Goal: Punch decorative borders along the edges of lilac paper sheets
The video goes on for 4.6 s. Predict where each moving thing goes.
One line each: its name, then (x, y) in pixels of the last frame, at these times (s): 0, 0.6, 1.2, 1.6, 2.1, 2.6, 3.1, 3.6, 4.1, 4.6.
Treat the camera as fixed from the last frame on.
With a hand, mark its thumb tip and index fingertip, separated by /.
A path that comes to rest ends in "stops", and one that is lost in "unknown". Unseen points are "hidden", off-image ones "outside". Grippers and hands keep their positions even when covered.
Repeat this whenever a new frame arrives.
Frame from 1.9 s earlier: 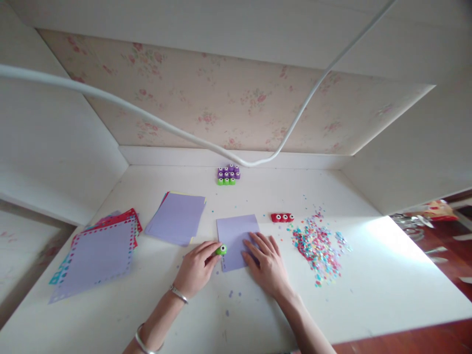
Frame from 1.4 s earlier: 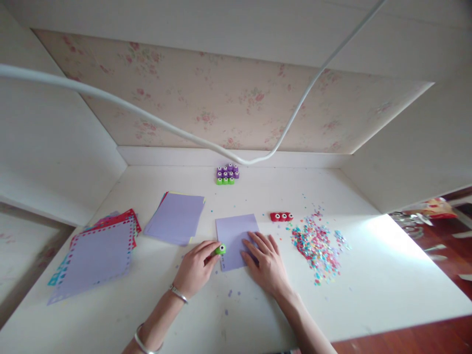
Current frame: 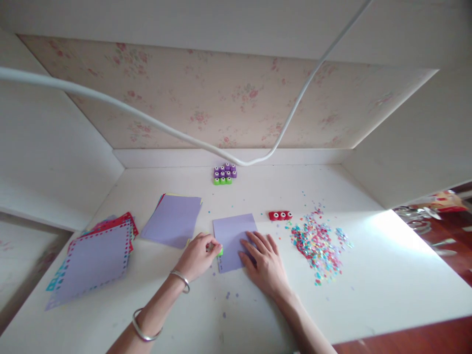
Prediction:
lilac paper sheet with one punched edge: (235, 241) (235, 241) (235, 241) (238, 239) (238, 247) stops
green craft punch: (221, 252) (220, 251) (219, 251) (215, 249) (212, 254) (278, 212) (289, 207) stops
green craft punch: (229, 181) (229, 181) (229, 181) (229, 181) (229, 181) (229, 181) (229, 181) (228, 180) (217, 219) (215, 247)

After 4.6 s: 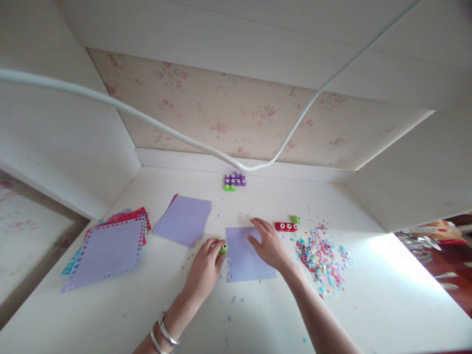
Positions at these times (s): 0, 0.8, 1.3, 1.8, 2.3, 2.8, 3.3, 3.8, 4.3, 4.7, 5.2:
left hand: (222, 254)/(227, 243) (221, 255)/(225, 246) (221, 254)/(224, 245) (222, 255)/(225, 246) (223, 258)/(228, 245) (222, 256)/(228, 247) (227, 253)/(228, 245) (228, 249)/(226, 254) (230, 249)/(226, 254) (217, 246)/(218, 253) (214, 257)/(220, 246)
right hand: (250, 238)/(247, 221) (260, 236)/(259, 224) (261, 233)/(265, 223) (257, 237)/(261, 225) (254, 244)/(253, 229) (248, 257)/(243, 243) (248, 257)/(244, 243) (248, 257)/(243, 243) (248, 258)/(243, 244) (247, 257)/(244, 244) (244, 258)/(238, 243)

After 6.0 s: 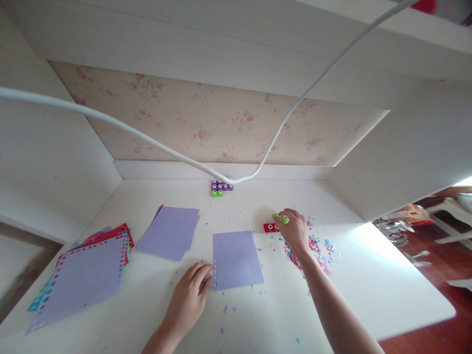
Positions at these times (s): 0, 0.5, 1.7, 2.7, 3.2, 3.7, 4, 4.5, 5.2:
lilac paper sheet with one punched edge: (236, 259) (236, 259) (236, 259) (245, 249) (240, 250) (235, 259) stops
green craft punch: (221, 194) (221, 194) hidden (211, 246) (213, 248) (213, 252) stops
left hand: (211, 277)/(215, 269) (208, 271)/(213, 269) (226, 201)/(225, 196) (208, 251)/(211, 244) (210, 253)/(213, 246) (213, 258)/(217, 245) (211, 260)/(216, 249) stops
right hand: (277, 216)/(278, 214) (278, 214)/(278, 213) (250, 261)/(251, 245) (260, 252)/(265, 239) (254, 250)/(260, 235) (250, 256)/(252, 238) (240, 266)/(234, 254) unknown

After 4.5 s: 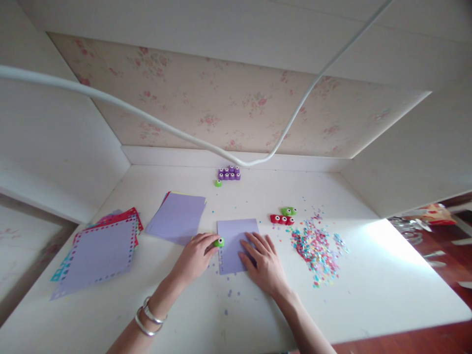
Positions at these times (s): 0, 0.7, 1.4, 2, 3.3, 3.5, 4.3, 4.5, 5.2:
lilac paper sheet with one punched edge: (239, 246) (239, 246) (239, 246) (239, 246) (239, 246) (239, 246) (239, 246) (239, 246) (246, 255)
green craft punch: (219, 243) (219, 243) (222, 241) (223, 243) (225, 254) (257, 222) (278, 211) stops
left hand: (216, 247)/(221, 238) (216, 247)/(222, 238) (222, 235)/(222, 242) (221, 236)/(221, 242) (221, 260)/(223, 243) (218, 260)/(220, 248) (215, 257)/(220, 254) (216, 235)/(220, 235) (218, 198)/(219, 191)

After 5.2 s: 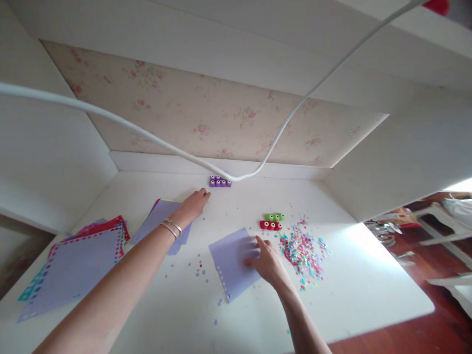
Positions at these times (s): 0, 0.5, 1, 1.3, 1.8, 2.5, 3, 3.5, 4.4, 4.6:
lilac paper sheet with one punched edge: (236, 262) (235, 261) (246, 249) (241, 250) (240, 251) (239, 250) (235, 254) stops
green craft punch: (207, 195) (212, 218) (208, 243) (212, 248) (212, 247) (213, 246) stops
plain lilac paper sheet: (162, 222) (157, 229) (160, 232) stops
left hand: (209, 205)/(210, 199) (211, 222)/(214, 219) (209, 246)/(211, 237) (211, 254)/(215, 244) (210, 251)/(214, 243) (210, 251)/(213, 242) (213, 255)/(216, 242) (210, 252)/(216, 243) (215, 243)/(217, 240) (218, 240)/(219, 241)
right hand: (249, 260)/(253, 237) (250, 257)/(247, 244) (257, 252)/(257, 241) (252, 254)/(252, 244) (250, 253)/(250, 244) (249, 253)/(250, 244) (248, 257)/(247, 245) (235, 264)/(232, 251) stops

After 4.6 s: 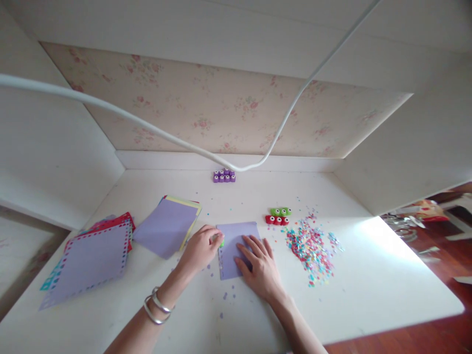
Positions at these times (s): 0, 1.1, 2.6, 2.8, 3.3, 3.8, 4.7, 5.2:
green craft punch: (221, 243) (220, 244) (268, 209) (267, 212) (267, 212) (267, 212) hidden hidden
left hand: (222, 235)/(224, 235) (223, 237)/(220, 244) (215, 267)/(219, 260) (215, 266)/(220, 261) (218, 263)/(224, 261) (217, 264)/(223, 263) (218, 266)/(224, 265) (213, 265)/(221, 262)
right hand: (241, 259)/(237, 245) (241, 259)/(237, 246) (269, 208)/(267, 208) (274, 205)/(273, 203) (291, 208)/(286, 207) (283, 205)/(276, 205) (251, 192)/(248, 187) (232, 183)/(233, 181)

